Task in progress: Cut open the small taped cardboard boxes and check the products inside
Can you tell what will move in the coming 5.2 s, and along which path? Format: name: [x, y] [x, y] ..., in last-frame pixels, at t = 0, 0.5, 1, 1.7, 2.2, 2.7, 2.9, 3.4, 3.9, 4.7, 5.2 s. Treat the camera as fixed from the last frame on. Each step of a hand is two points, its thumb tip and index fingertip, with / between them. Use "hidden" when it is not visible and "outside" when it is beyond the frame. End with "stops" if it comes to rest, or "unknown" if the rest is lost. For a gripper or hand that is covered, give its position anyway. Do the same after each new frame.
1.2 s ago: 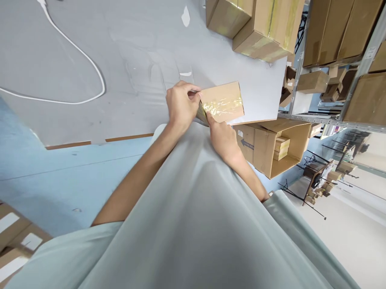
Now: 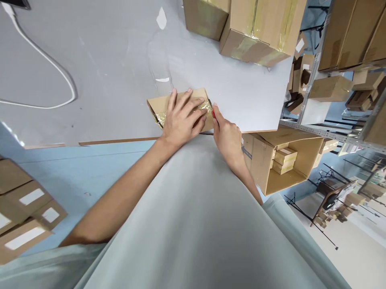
small taped cardboard box: [180, 111] [179, 110] [180, 109] [184, 113] [170, 116] [155, 119] [174, 111] [160, 101] [213, 113] [180, 106] [179, 101]
red and black utility knife: [213, 114] [212, 116] [215, 122] [217, 129] [236, 109] [235, 118] stops
left hand: [211, 119]/[208, 112] [208, 116]/[209, 114] [209, 118]/[212, 118] [209, 118]/[209, 114] [152, 115]/[136, 109] [103, 106]/[112, 122] unknown
right hand: [218, 122]/[215, 105] [205, 124]/[209, 98] [213, 131]/[215, 106] [220, 143]/[224, 123] [234, 116]/[238, 106] [186, 113]/[188, 111] [203, 110]/[205, 105] [186, 100]/[191, 88] [246, 108]/[241, 101] [210, 92]/[212, 87] [209, 75]/[213, 75]

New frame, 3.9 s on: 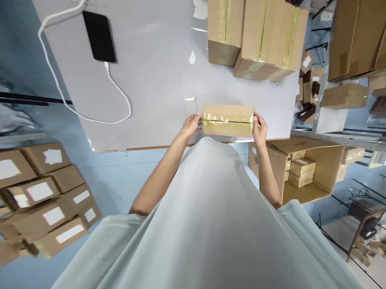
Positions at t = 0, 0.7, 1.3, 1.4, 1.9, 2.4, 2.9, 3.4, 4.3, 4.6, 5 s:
small taped cardboard box: [227, 121] [202, 117] [201, 114] [208, 111] [204, 114] [204, 116] stops
white packing sheet: hidden [194, 115] [194, 115] [194, 115] [194, 115] [191, 118] [189, 120] [187, 118] [191, 121] [168, 133] [138, 142]
left hand: [202, 110]/[202, 116] [186, 123]/[178, 113] [193, 133]/[186, 115] [197, 127]/[189, 112] unknown
right hand: [256, 115]/[252, 111] [225, 105]/[227, 101] [225, 92]/[228, 91] [219, 99]/[221, 95] [218, 122]/[217, 109] [231, 123]/[227, 112] [203, 124]/[206, 124] [203, 120]/[204, 121] [204, 121]/[203, 109] [197, 123]/[199, 121] [199, 127]/[197, 123]

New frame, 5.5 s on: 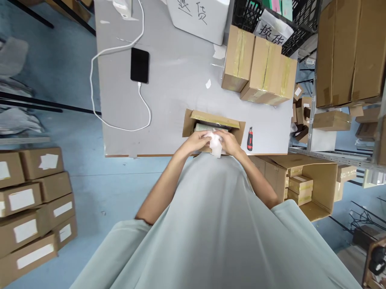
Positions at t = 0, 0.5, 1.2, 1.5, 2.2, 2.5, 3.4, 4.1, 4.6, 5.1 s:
small taped cardboard box: [213, 130] [214, 127] [204, 129] [211, 129] [230, 130] [240, 133] stops
white packing sheet: [215, 143] [222, 127] [227, 123] [252, 132] stops
green and pink product box: [205, 128] [205, 128] [208, 134] [194, 135] [200, 120] [211, 115] [224, 106] [232, 108] [235, 108] [233, 114]
left hand: [213, 138]/[214, 136] [211, 135]/[217, 129] [196, 139]/[210, 129] [191, 144]/[183, 127] [205, 134]/[202, 121] [212, 126]/[213, 118] [224, 131]/[211, 108] unknown
right hand: [218, 140]/[211, 134] [228, 122]/[225, 122] [224, 126]/[219, 125] unknown

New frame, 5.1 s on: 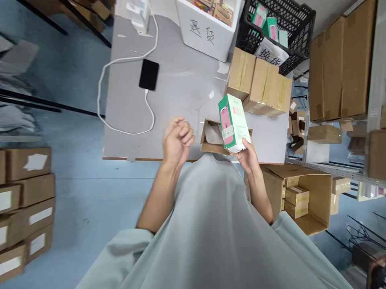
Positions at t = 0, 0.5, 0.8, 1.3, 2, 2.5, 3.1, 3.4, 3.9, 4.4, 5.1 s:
green and pink product box: [234, 124] [217, 132] [211, 130] [208, 125] [221, 124] [219, 123] [215, 131] [216, 130] [215, 123] [214, 124] [223, 123]
left hand: [186, 120]/[185, 117] [198, 116]/[205, 114] [199, 114]/[199, 115] [195, 111]/[198, 113] [215, 140]/[206, 130] [220, 142]/[205, 128] [226, 104]/[221, 105] [215, 97]/[216, 103] [220, 112]/[210, 99] [221, 113]/[216, 103] [222, 109]/[212, 91]
right hand: [240, 139]/[240, 132] [230, 144]/[224, 143] [231, 151]/[227, 136] [221, 146]/[226, 135] [252, 110]/[242, 113] [245, 119]/[241, 119] [219, 145]/[218, 148] [221, 145]/[216, 153] [228, 143]/[227, 131] [228, 140]/[219, 144] [226, 146]/[230, 130]

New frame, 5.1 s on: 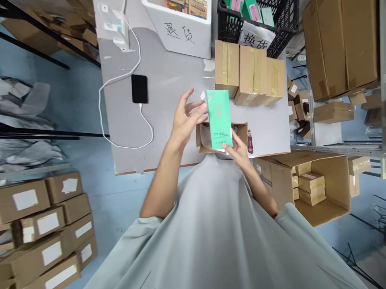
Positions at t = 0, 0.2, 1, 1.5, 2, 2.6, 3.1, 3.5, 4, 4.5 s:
small taped cardboard box: [227, 139] [227, 139] [227, 139] [227, 139] [227, 139] [227, 139] [227, 139] [231, 128] [119, 223] outside
green and pink product box: [220, 120] [215, 124] [207, 120] [216, 128] [229, 140] [250, 78] [269, 13] [269, 13] [269, 13] hidden
left hand: [207, 108]/[196, 91] [200, 110]/[206, 109] [209, 112]/[191, 92] [202, 120]/[209, 117] [232, 134]/[225, 118] [271, 74]/[259, 57] [245, 42]/[236, 37] [206, 137]/[199, 141] [151, 188]/[160, 182] outside/[73, 288]
right hand: [220, 144]/[223, 127] [223, 146]/[220, 139] [207, 145]/[216, 126] [217, 143]/[211, 142] [228, 152]/[238, 140] [282, 74]/[273, 71] [271, 69]/[267, 72] [243, 141]/[239, 140] [196, 160]/[199, 157] unknown

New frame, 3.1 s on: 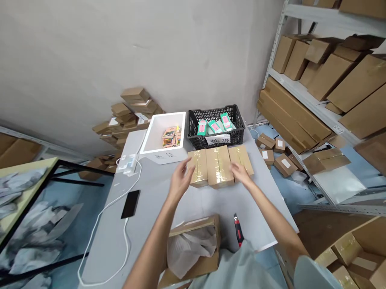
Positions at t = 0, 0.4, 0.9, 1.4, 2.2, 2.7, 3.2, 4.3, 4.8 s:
small taped cardboard box: [192, 250] [197, 248] outside outside hidden hidden hidden outside outside
left hand: [194, 164]/[191, 159] [178, 255]/[175, 258] outside unknown
right hand: [228, 164]/[229, 163] [220, 249]/[224, 238] outside unknown

